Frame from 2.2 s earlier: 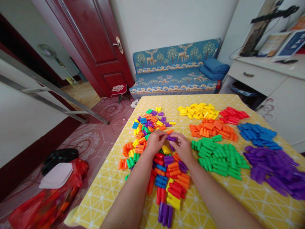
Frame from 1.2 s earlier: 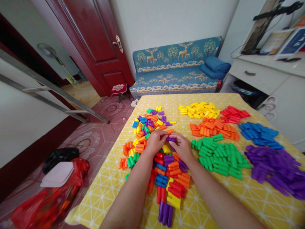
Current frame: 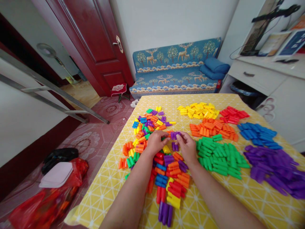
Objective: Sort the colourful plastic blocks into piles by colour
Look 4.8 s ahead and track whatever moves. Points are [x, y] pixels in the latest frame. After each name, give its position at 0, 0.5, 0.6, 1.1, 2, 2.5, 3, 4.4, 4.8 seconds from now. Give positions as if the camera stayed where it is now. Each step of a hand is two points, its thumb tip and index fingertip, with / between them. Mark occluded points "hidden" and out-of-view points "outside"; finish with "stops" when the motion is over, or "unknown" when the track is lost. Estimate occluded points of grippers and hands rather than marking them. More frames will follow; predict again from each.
purple plastic block: [175, 135] [179, 136] [188, 136] [275, 154] hidden hidden hidden hidden hidden
right hand: [178, 135]/[177, 133] [183, 136]/[182, 130] [193, 135]/[193, 130] [272, 149]/[272, 147] [173, 147]/[170, 143] [174, 147]/[171, 141] [173, 149]/[170, 143] stops

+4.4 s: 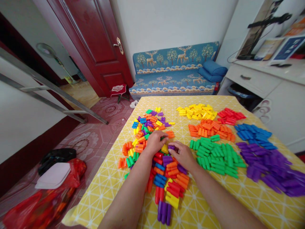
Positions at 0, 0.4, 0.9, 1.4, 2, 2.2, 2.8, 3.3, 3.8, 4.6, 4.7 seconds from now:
purple plastic block: [172, 148] [173, 146] [177, 144] [259, 146] hidden hidden hidden hidden hidden hidden hidden
pile of mixed-colour blocks: [153, 152] [153, 152] [153, 152] [153, 152] [153, 152] [154, 152] [152, 147] [152, 146] [154, 147] [156, 145] [156, 147]
left hand: [168, 138]/[169, 137] [168, 138]/[169, 137] [167, 138]/[169, 137] [167, 138]/[169, 137] [168, 138]/[169, 137] [168, 138]/[169, 137] [155, 123]/[162, 126] [131, 126]/[135, 126] [145, 143]/[141, 135] [142, 122]/[140, 117] [137, 118]/[135, 115]
right hand: [170, 150]/[168, 146] [171, 148]/[169, 144] [177, 145]/[178, 142] [258, 145]/[257, 138] [220, 151]/[218, 146] [177, 190]/[173, 161] [169, 152]/[167, 137] [170, 149]/[169, 139] [170, 147]/[170, 138] [173, 144]/[171, 138] [173, 144]/[171, 138]

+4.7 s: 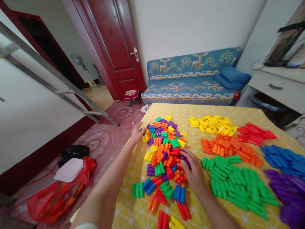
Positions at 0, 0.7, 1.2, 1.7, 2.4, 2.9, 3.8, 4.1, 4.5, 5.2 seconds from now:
pile of mixed-colour blocks: [164, 157] [163, 159] [164, 161] [161, 161] [160, 161] [162, 160] [163, 163] [165, 163] stops
left hand: [146, 126]/[145, 122] [171, 143]/[175, 138] [175, 122]/[172, 116] [171, 129]/[170, 130] [166, 127]/[165, 124] [175, 126]/[175, 124] [171, 155]/[173, 144] [157, 175]/[157, 158] [157, 171]/[157, 159] [157, 171]/[157, 160]
right hand: [182, 160]/[180, 153] [182, 160]/[179, 153] [182, 160]/[179, 153] [181, 160]/[179, 154] [181, 159]/[179, 153] [179, 148]/[179, 147] [175, 154]/[173, 148] [180, 186]/[181, 168] [176, 188]/[175, 173] [175, 188]/[174, 173]

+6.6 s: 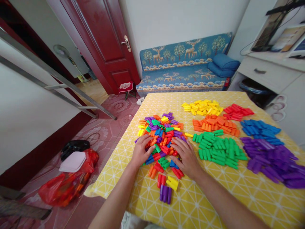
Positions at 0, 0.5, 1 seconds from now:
left hand: [155, 146]/[155, 139] [163, 135]/[163, 130] [163, 137]/[163, 131]
right hand: [171, 156]/[170, 146] [182, 149]/[180, 140] [182, 148]/[179, 144]

